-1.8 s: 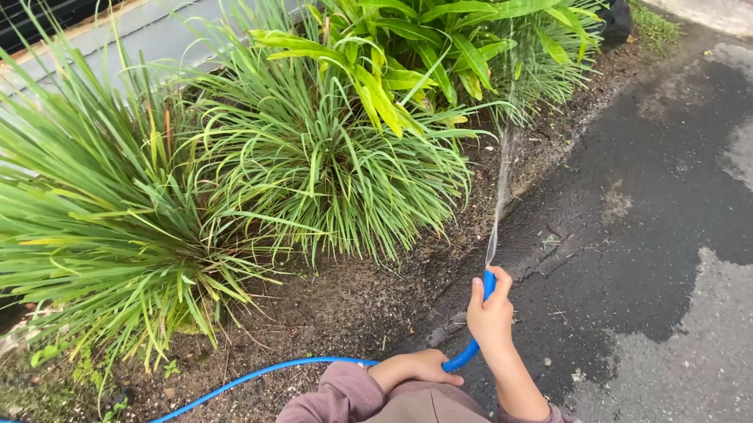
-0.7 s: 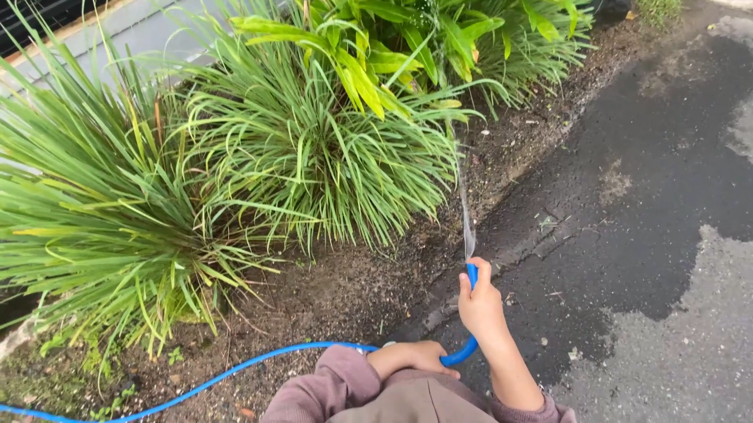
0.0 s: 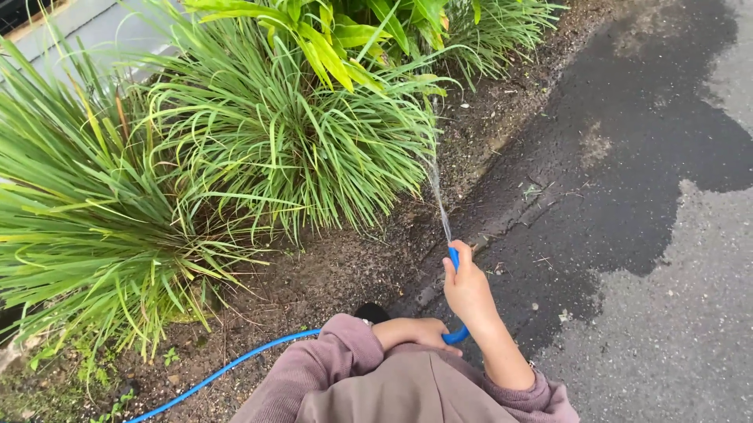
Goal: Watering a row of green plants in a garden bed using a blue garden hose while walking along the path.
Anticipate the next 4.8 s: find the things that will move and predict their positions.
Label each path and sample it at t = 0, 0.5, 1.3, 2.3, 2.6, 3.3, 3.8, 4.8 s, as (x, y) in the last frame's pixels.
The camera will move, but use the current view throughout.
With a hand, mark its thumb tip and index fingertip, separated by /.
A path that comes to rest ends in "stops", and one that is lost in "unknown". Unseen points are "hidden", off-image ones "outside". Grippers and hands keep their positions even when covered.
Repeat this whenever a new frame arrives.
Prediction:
blue garden hose: (458, 336) (455, 335) (446, 342) (437, 329) (432, 290) (416, 271) (409, 274) (402, 295)
left hand: (462, 355)/(437, 349) (460, 354)/(436, 353) (453, 361)/(429, 360) (448, 347)/(420, 345) (445, 313)/(414, 312) (430, 296)/(402, 294) (425, 297)/(397, 294) (420, 316)/(395, 313)
right hand: (446, 262)/(450, 248) (445, 262)/(448, 247) (436, 269)/(442, 253) (426, 255)/(432, 240) (422, 204)/(430, 191) (402, 189)/(409, 175) (386, 192)/(393, 177) (380, 216)/(388, 201)

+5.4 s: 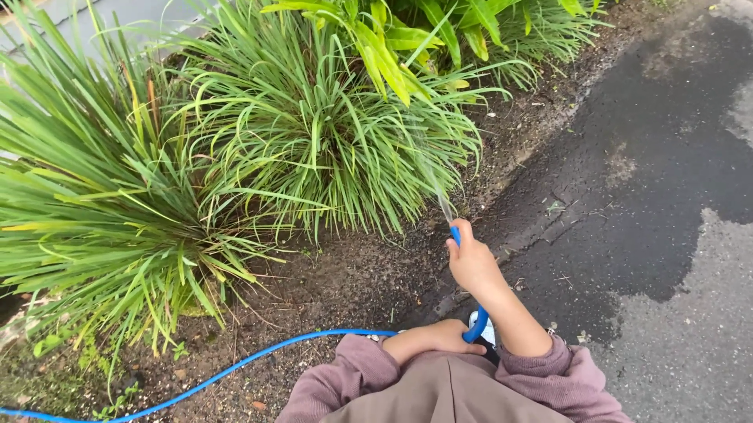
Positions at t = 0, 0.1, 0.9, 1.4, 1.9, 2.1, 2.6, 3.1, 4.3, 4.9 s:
right hand: (449, 241)/(453, 228) (452, 241)/(455, 227) (416, 260)/(414, 249) (414, 256)/(413, 246) (430, 248)/(432, 236) (431, 246)/(433, 234) (424, 249)/(428, 233) (422, 250)/(426, 234) (427, 254)/(432, 237) (443, 245)/(449, 230)

